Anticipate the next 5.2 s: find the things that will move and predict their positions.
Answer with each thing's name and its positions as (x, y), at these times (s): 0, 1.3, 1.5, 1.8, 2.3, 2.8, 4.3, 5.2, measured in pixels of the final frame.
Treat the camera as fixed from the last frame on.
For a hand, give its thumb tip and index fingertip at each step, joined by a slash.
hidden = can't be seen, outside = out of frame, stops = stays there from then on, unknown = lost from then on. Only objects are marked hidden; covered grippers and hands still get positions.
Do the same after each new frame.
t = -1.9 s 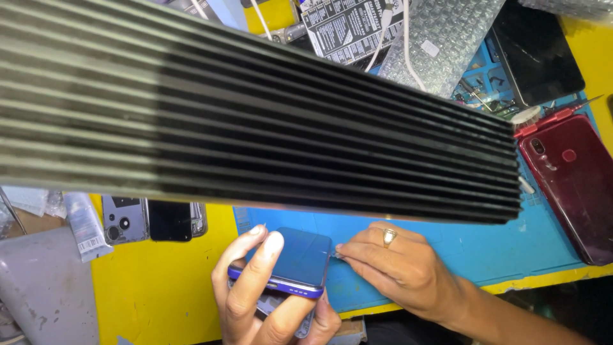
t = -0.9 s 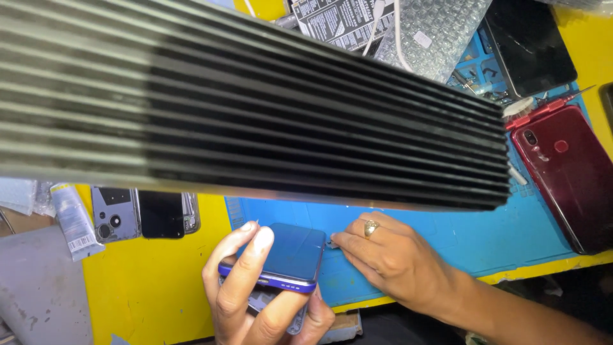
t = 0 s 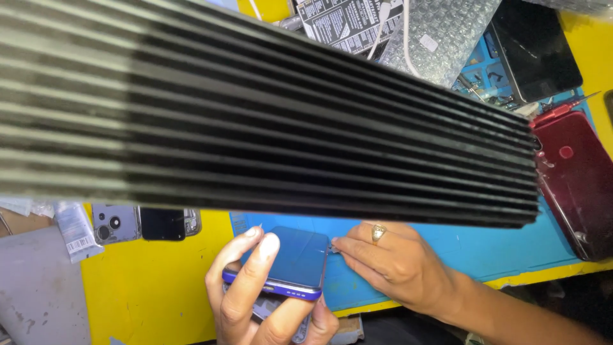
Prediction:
blue smartphone: (281, 265) (281, 263) (282, 262) (283, 265) (285, 308) (272, 292) (309, 277) (302, 283)
small metal razor blade: (332, 249) (333, 247) (333, 246) hidden hidden hidden (355, 303) hidden
left hand: (321, 299)/(312, 286) (320, 299)/(312, 286) (319, 297)/(311, 284) (325, 274)/(304, 282) outside/(298, 304) (313, 333)/(275, 333) (333, 335)/(327, 309) (349, 309)/(328, 313)
right hand: (341, 250)/(334, 238) (340, 247)/(335, 238) (342, 248)/(336, 239) (355, 247)/(347, 240) (357, 262)/(348, 252) (315, 281)/(308, 273) (368, 308)/(357, 286) (492, 175)/(499, 171)

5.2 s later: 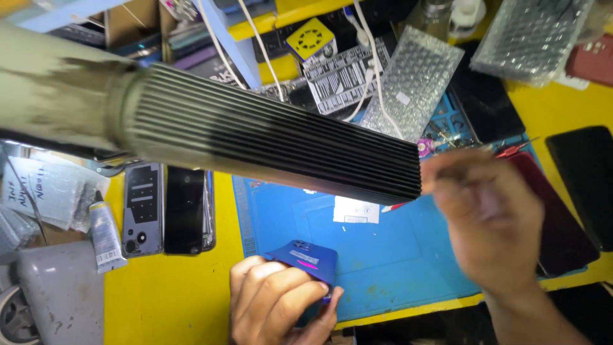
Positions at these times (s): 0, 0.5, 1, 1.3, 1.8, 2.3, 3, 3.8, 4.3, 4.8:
blue smartphone: (305, 265) (290, 289) (287, 253) (295, 257) stops
small metal razor blade: hidden hidden (339, 285) (333, 279) (328, 280) (329, 278) stops
ribbed metal desk lamp: (283, 136) (268, 240) (159, 292) stops
left hand: (340, 285)/(324, 288) (304, 284)/(293, 284) outside/(281, 344) (317, 282)/(300, 301) (320, 284)/(305, 304) (321, 283)/(304, 304) (320, 281)/(304, 304) (318, 284)/(299, 307) (319, 283)/(298, 309) (318, 280)/(298, 312)
right hand: (438, 187)/(444, 185) (429, 324)/(445, 309) (346, 278)/(353, 274) (341, 275)/(342, 266) (339, 273)/(335, 269) (339, 273)/(338, 268) (335, 273)/(335, 266) stops

